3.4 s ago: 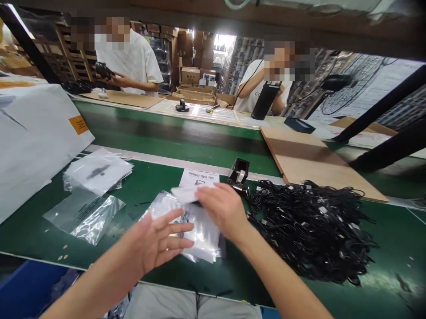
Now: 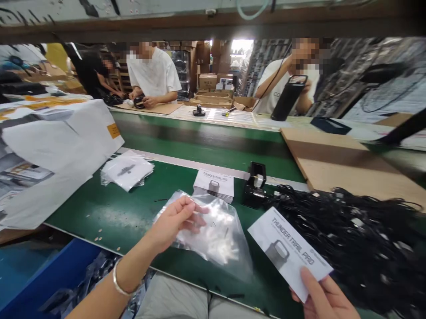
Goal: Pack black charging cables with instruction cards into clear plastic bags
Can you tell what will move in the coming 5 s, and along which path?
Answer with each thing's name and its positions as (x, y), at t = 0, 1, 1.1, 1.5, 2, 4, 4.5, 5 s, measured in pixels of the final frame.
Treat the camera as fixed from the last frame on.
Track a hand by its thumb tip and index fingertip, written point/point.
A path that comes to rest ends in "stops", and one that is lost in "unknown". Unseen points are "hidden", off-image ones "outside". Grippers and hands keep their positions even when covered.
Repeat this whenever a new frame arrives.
clear plastic bag: (214, 232) (214, 221) (214, 221) (211, 221) (210, 221) outside hidden hidden
Thunder Trail Pro instruction card: (288, 252) (271, 254) (269, 254) (257, 252) (239, 272) hidden hidden (251, 244)
left hand: (194, 205)/(195, 214) (220, 232)/(217, 242) (219, 231)/(217, 242) (218, 231)/(217, 240) (217, 239)/(220, 243) outside unknown
right hand: (304, 266)/(299, 256) (288, 262)/(282, 254) (286, 261)/(280, 253) (272, 260)/(267, 255) (249, 275)/(244, 274) unknown

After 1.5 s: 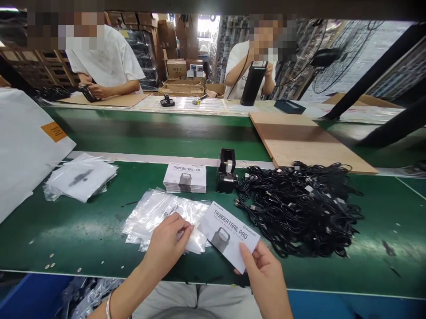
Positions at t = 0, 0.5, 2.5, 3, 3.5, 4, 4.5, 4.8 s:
clear plastic bag: (176, 219) (175, 220) outside hidden hidden hidden hidden hidden
Thunder Trail Pro instruction card: (228, 236) (213, 259) hidden hidden (223, 229) (235, 231) (227, 241) (220, 256)
left hand: (190, 225)/(191, 234) (189, 234)/(193, 236) outside unknown
right hand: (240, 241)/(238, 236) (222, 260)/(219, 259) unknown

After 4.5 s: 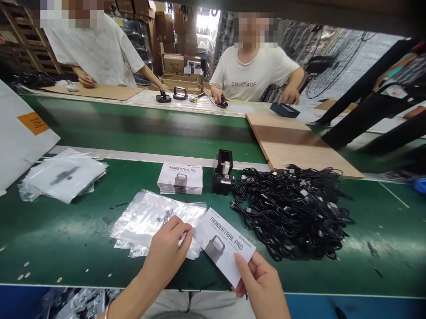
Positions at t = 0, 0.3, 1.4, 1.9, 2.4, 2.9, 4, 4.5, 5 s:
clear plastic bag: (166, 222) (165, 222) (167, 222) (165, 221) (176, 230) (178, 229) (186, 236) (189, 231) (180, 227)
Thunder Trail Pro instruction card: (223, 245) (215, 261) (167, 222) (168, 223) (169, 238) (149, 250) (180, 250) (181, 240) (169, 233)
coiled black charging cable: hidden hidden (235, 215) (203, 236) (168, 214) (142, 248) (167, 246) (169, 239) (155, 234)
left hand: (190, 230)/(191, 235) (190, 236)/(192, 238) (193, 230)/(191, 239) (190, 229)/(190, 237) (163, 192)/(167, 202) (132, 217)/(163, 186) (185, 218)/(183, 222) (166, 207)/(173, 215) (145, 192)/(155, 200)
right hand: (234, 250)/(229, 245) (223, 261)/(217, 261) (239, 218)/(238, 219) (208, 234)/(201, 233) (165, 219)/(163, 218) (137, 230)/(147, 232) (167, 217)/(172, 218) (198, 217)/(202, 223) (191, 212)/(193, 200)

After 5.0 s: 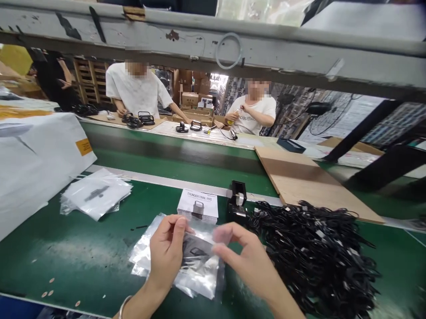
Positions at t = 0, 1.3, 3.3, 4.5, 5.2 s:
clear plastic bag: (198, 257) (211, 254) hidden hidden hidden
Thunder Trail Pro instruction card: (198, 260) (211, 254) hidden hidden hidden
coiled black charging cable: (186, 259) (206, 259) hidden hidden hidden
black tape dispenser: (237, 202) (237, 202) (237, 202) (244, 211) (244, 210)
left hand: (181, 217)/(185, 225) (209, 233)/(207, 241) (111, 294)/(101, 301) (190, 250)/(188, 246) (190, 256)/(191, 264)
right hand: (217, 241)/(218, 229) (249, 216)/(244, 209) (201, 281)/(200, 270) (252, 230)/(256, 218) (204, 260)/(200, 258)

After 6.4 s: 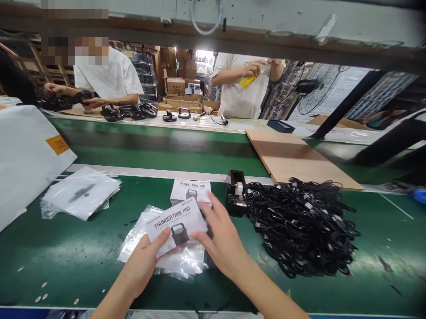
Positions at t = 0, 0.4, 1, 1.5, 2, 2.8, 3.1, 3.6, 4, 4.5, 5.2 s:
clear plastic bag: (170, 253) (169, 236) (169, 238) (168, 239) (177, 240) (182, 240) (184, 240) (185, 236) (184, 237) (178, 238) (170, 261)
Thunder Trail Pro instruction card: (176, 227) (233, 247) (226, 244) (230, 246) (221, 281) (189, 244) (179, 240) (182, 237) (182, 238) (178, 240) (174, 265)
coiled black charging cable: hidden hidden hidden hidden hidden hidden hidden (233, 242) (213, 238) (202, 236) (160, 246)
left hand: (171, 226)/(174, 219) (194, 244)/(189, 249) (189, 245)/(188, 255) (189, 245)/(189, 254) (190, 249)/(191, 243) (200, 254)/(198, 257) (201, 249)/(196, 252) (203, 246)/(200, 255) (197, 238)/(194, 246) (189, 239)/(187, 247) (156, 220)/(156, 235)
right hand: (193, 229)/(193, 208) (248, 251)/(251, 263) (240, 255)/(238, 262) (242, 258)/(240, 260) (233, 289)/(234, 296) (208, 257)/(208, 261) (259, 247)/(260, 246) (239, 238)/(235, 225) (222, 237)/(224, 240) (208, 235)/(211, 241) (172, 234)/(170, 233)

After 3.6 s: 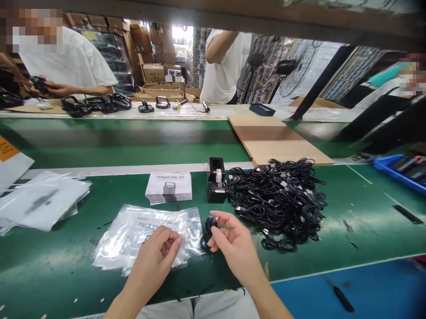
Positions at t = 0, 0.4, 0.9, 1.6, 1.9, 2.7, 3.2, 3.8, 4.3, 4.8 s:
clear plastic bag: (161, 232) (158, 233) (150, 236) (132, 264) (106, 273) (154, 267) (169, 257) (177, 232) (184, 237) (187, 240)
Thunder Trail Pro instruction card: (158, 234) (157, 235) (150, 238) (136, 269) (113, 277) (154, 276) (173, 265) (176, 239) (185, 243) (188, 247)
coiled black charging cable: (210, 230) (189, 230) (176, 230) (121, 250) (100, 266) (134, 272) (154, 272) (161, 245) (173, 247) (178, 253)
left hand: (181, 239)/(178, 249) (172, 232)/(170, 240) (161, 235)/(161, 243) (111, 224)/(116, 239) (102, 266)/(128, 207) (135, 227)/(143, 244) (172, 241)/(164, 246) (165, 217)/(159, 226) (171, 224)/(170, 229) (176, 222)/(180, 223)
right hand: (215, 226)/(212, 213) (196, 228)/(201, 230) (181, 229)/(188, 233) (137, 234)/(137, 233) (104, 236)/(118, 242) (170, 261)/(187, 245) (189, 262)/(205, 247) (191, 210)/(190, 222) (194, 212)/(191, 219) (207, 211)/(198, 215)

